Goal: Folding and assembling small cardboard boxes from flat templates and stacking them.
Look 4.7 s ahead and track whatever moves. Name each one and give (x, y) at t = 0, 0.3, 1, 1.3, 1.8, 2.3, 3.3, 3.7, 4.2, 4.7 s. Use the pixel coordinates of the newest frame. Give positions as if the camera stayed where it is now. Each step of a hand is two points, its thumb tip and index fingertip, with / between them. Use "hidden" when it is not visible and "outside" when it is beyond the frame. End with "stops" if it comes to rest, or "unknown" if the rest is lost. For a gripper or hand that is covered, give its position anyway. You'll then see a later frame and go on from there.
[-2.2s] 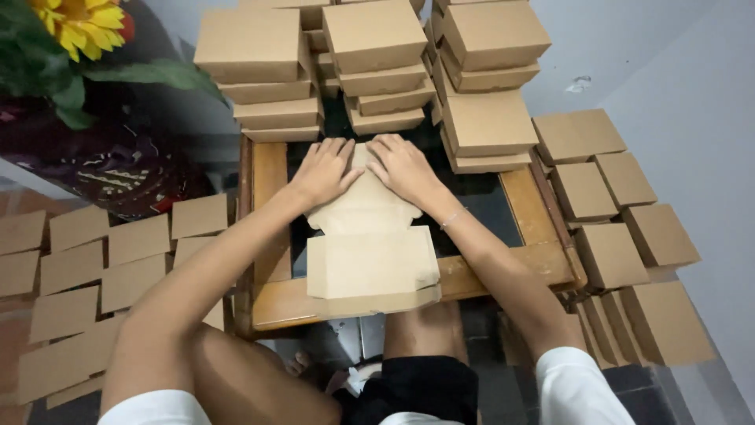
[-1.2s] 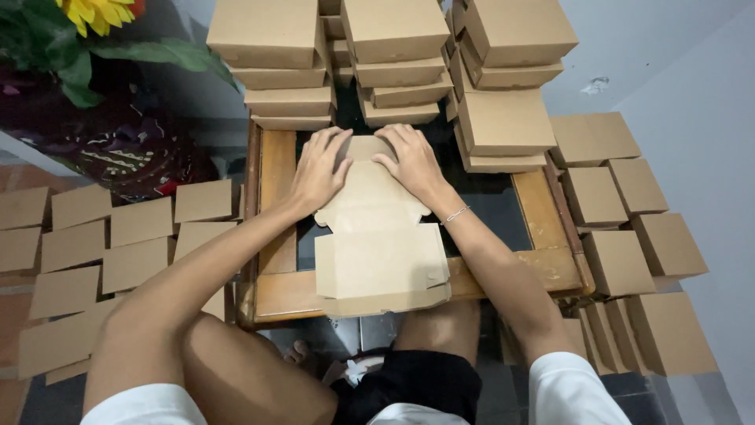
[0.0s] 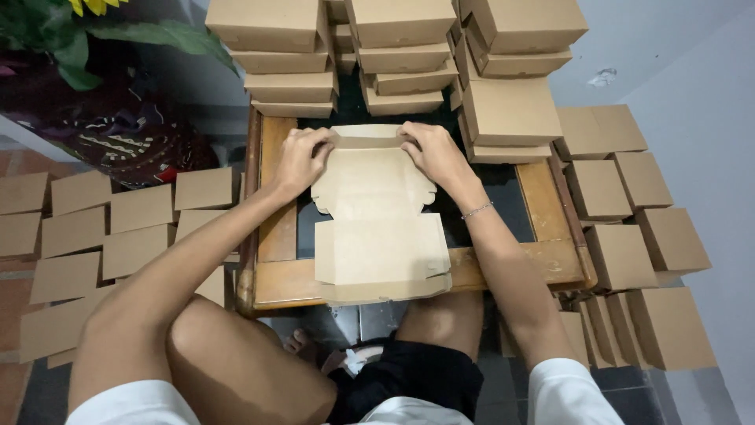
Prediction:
left hand: (333, 147)/(339, 139) (332, 144)/(341, 146) (355, 173)/(343, 156) (368, 189)/(346, 162) (381, 203)/(377, 157) (373, 203)/(383, 159) (388, 214)/(389, 180) (388, 217)/(390, 176) (387, 217)/(392, 176) (388, 218)/(398, 198)
right hand: (402, 147)/(398, 138) (412, 152)/(394, 151) (397, 169)/(390, 158) (393, 167)/(387, 156) (393, 166)/(389, 156) (391, 168)/(386, 156) (368, 147)/(339, 157) (400, 147)/(374, 158) (426, 157)/(406, 160) (394, 173)/(395, 150)

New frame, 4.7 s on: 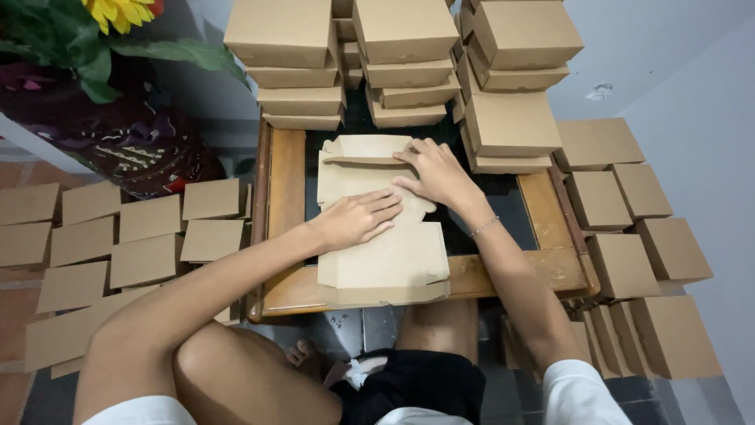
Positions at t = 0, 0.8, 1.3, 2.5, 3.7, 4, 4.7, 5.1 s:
flat brown cardboard box template: (381, 221) (377, 217) (376, 204) (378, 189) (375, 198) stops
left hand: (390, 224)/(401, 204) (393, 230)/(398, 207) (409, 241)/(416, 220) (405, 216)/(400, 175) (418, 226)/(405, 205) (416, 226)/(412, 211) (404, 198)/(406, 185) (380, 193)/(362, 163)
right hand: (396, 181)/(397, 158) (397, 150)/(388, 146) (406, 129)/(404, 129) (417, 136)/(397, 129) (392, 167)/(383, 164) (382, 183)/(373, 160) (384, 196)/(377, 161) (385, 189)/(381, 156)

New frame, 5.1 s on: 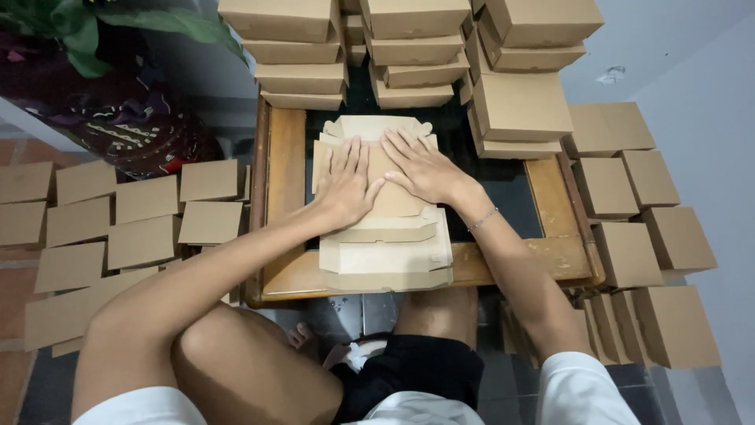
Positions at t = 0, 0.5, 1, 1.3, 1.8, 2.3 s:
left hand: (382, 180)/(364, 148) (384, 181)/(367, 147) (405, 232)/(409, 182) (401, 234)/(416, 201) (400, 248)/(418, 208) (402, 248)/(419, 210)
right hand: (388, 175)/(384, 141) (404, 178)/(409, 147) (410, 172)/(408, 158) (409, 172)/(415, 166) (392, 170)/(395, 160) (369, 169)/(362, 155)

